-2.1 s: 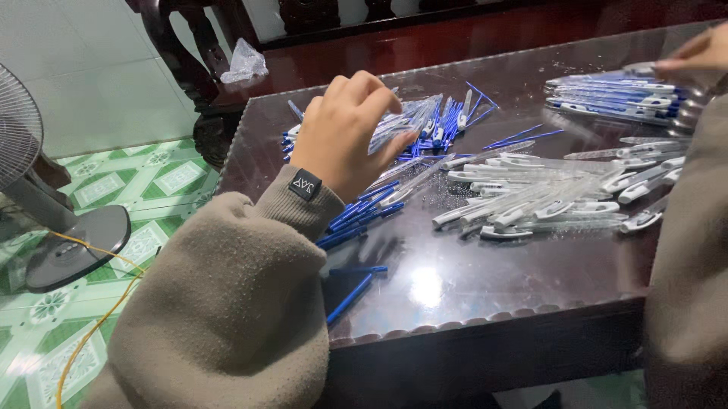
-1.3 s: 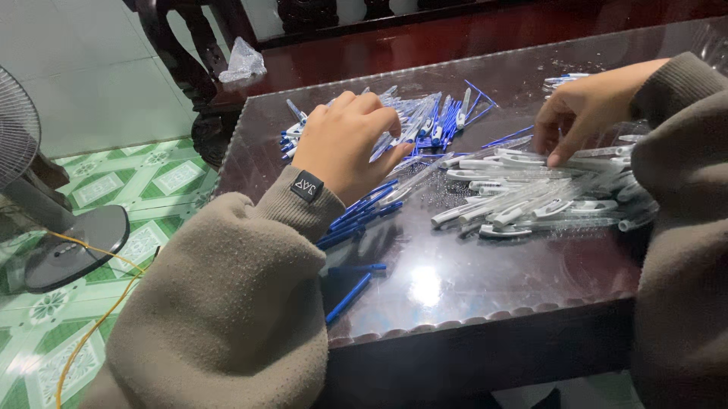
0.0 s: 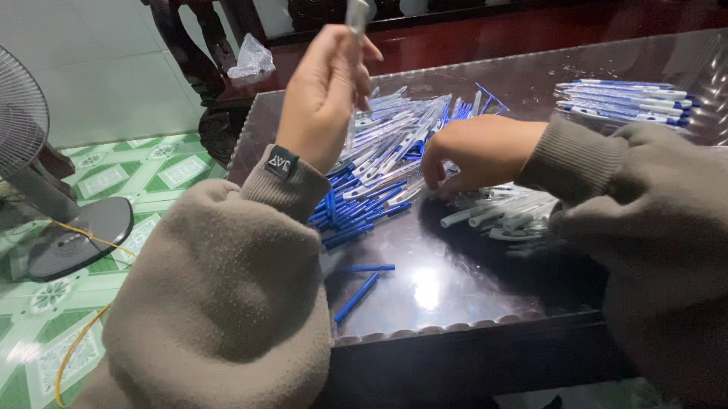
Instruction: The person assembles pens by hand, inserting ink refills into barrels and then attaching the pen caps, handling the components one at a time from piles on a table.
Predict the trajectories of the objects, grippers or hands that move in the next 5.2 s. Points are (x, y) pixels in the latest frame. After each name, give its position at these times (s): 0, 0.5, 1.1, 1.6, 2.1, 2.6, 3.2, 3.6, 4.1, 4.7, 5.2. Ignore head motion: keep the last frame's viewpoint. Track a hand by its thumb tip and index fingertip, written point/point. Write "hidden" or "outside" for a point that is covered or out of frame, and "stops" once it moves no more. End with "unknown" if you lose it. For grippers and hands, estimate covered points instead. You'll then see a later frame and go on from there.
clear pen barrel with white clip: (354, 62) (398, 125) (405, 123) (401, 116) (403, 125) (408, 122) (407, 115) (406, 127) (352, 90) (364, 100) (386, 115)
thin blue ink refill: (518, 142) (518, 142) (518, 142) (518, 142) (517, 141) (508, 4) (507, 25) (473, 84) (385, 45) (400, 71) (453, 89)
blue plastic pen tube: (356, 298) (356, 298) (356, 298) (356, 298) (356, 298) (356, 298) (356, 298) (356, 298) (356, 298) (376, 224) (470, 93)
left hand: (355, 43)/(379, 59) (402, 121)/(401, 127) (414, 122)/(409, 132) (405, 106)/(410, 139) (426, 120)/(394, 147) (427, 123)/(412, 144) (425, 116)/(418, 132) (436, 98)/(443, 128) (372, 58)/(376, 90) (392, 78)/(383, 108) (422, 104)/(409, 123)
right hand: (443, 191)/(438, 188) (446, 137)/(436, 136) (443, 115)/(439, 101) (476, 104)/(456, 73) (536, 134)/(534, 138) (516, 46)/(501, 42) (481, 44)/(485, 35) (431, 129)/(423, 112) (396, 225)/(378, 205) (399, 216)/(393, 210) (491, 92)/(478, 90)

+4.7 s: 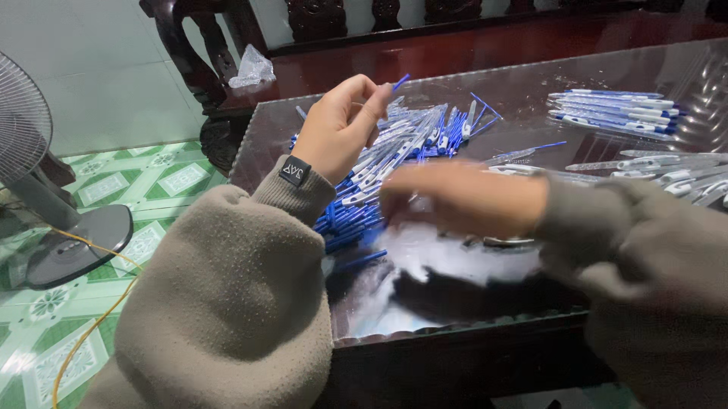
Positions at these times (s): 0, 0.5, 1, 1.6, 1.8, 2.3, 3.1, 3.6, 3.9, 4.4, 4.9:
clear pen barrel with white clip: (362, 111) (383, 126) (385, 128) (398, 147) (409, 147) (412, 125) (418, 131) (428, 125) (424, 120) (419, 113) hidden
thin blue ink refill: (394, 87) (433, 109) (433, 115) hidden hidden hidden hidden hidden hidden hidden hidden
blue plastic pen tube: (374, 231) (464, 104) (457, 104) (431, 134) (438, 135) (443, 117) hidden hidden (456, 114) (480, 83) hidden
left hand: (389, 90)/(381, 119) (418, 115)/(405, 133) (420, 120)/(403, 139) (428, 156)/(416, 138) (425, 158)/(434, 136) (427, 143)/(432, 78) (436, 145)/(440, 79) (441, 132)/(448, 72) (448, 132)/(442, 60) (439, 127)/(427, 95) (428, 133)/(405, 118)
right hand: (396, 223)/(391, 217) (484, 104)/(471, 101) (480, 100)/(467, 102) (448, 132)/(435, 124) (437, 143)/(441, 124) (449, 123)/(440, 108) (445, 120)/(472, 159) (454, 101)/(491, 153) (459, 93)/(487, 145) (469, 93)/(477, 95) (621, 64)/(603, 63)

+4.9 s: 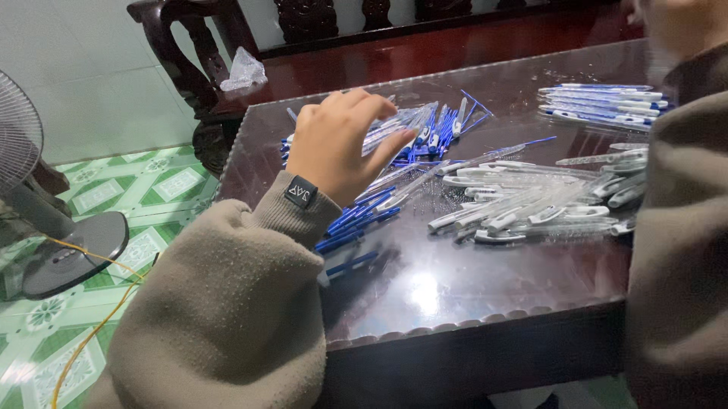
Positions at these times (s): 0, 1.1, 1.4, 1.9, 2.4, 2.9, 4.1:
clear pen barrel with white clip: (485, 158) (490, 119) (417, 120) (401, 109) (411, 135) (413, 149) (404, 153)
left hand: (415, 134)/(393, 119) (419, 154)/(400, 141) (431, 125)/(445, 118) (411, 116)/(401, 148) (425, 138)/(400, 172) (430, 151)/(404, 181) (414, 161)/(385, 180)
right hand: (606, 57)/(589, 57) (522, 118)/(518, 117) (457, 158)/(441, 147) (504, 160)/(496, 154) (497, 158)/(492, 153) (503, 124)/(494, 129) (457, 142)/(457, 136)

